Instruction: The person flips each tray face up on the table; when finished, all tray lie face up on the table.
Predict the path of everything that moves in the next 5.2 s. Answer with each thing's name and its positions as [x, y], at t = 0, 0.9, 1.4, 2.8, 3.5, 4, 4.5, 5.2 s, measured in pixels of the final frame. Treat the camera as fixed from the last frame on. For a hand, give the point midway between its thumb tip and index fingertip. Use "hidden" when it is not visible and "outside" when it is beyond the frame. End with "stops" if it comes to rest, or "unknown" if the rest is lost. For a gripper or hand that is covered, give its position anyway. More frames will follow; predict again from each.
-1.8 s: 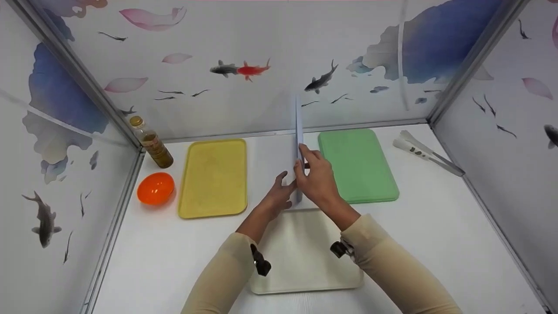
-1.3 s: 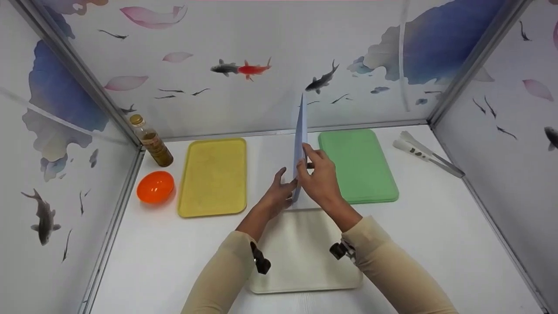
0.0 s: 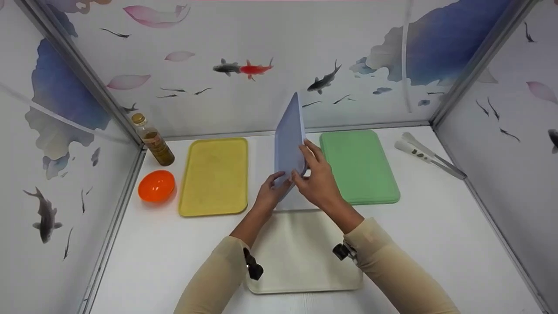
blue tray: [290, 141] [289, 150] [289, 159] [286, 169] stops
left hand: [292, 176] [281, 176] [279, 183] [286, 194] [282, 198] [289, 189] [328, 184] [346, 186]
right hand: [300, 159] [312, 176] [315, 183] [307, 198] [309, 198] [316, 190] [349, 186] [381, 186]

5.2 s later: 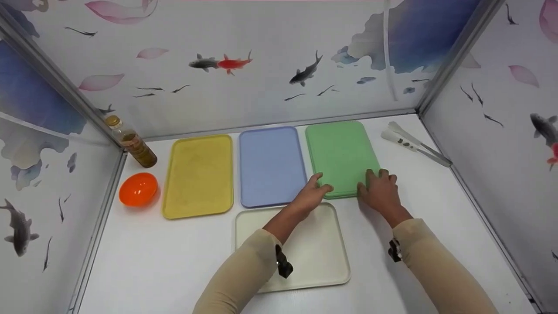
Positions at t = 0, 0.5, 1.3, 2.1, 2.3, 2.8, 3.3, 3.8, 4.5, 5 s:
green tray: [343, 158] [343, 158] [343, 157] [341, 152] [341, 150] [341, 146] [340, 143] [339, 139] stops
left hand: [331, 179] [331, 181] [334, 182] [336, 178] [336, 177] [335, 172] [337, 168] [340, 165] [344, 162] [344, 162]
right hand: [368, 178] [370, 178] [371, 178] [365, 176] [365, 175] [363, 174] [361, 172] [359, 171] [354, 172] [353, 175]

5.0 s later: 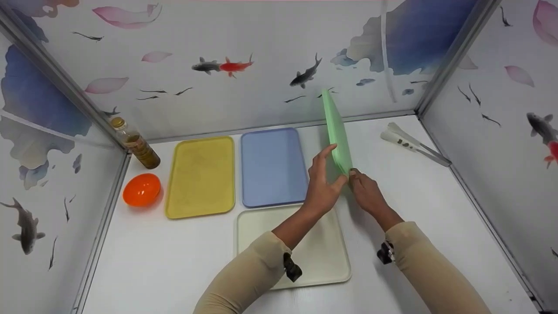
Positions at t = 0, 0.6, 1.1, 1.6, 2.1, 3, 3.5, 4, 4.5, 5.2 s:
left hand: [343, 160] [344, 161] [344, 160] [343, 161] [350, 174] [351, 179] [349, 181] [344, 182] [341, 183] [338, 184]
right hand: [353, 175] [347, 156] [344, 146] [342, 145] [346, 145] [367, 142] [371, 141] [372, 143] [367, 145] [353, 166]

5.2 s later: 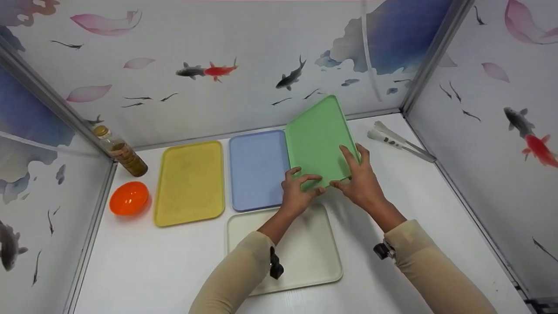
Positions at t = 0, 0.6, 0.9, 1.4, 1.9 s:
green tray: [321, 146] [324, 153] [326, 157] stops
right hand: [340, 165] [353, 170] [355, 176] [357, 178] [357, 180]

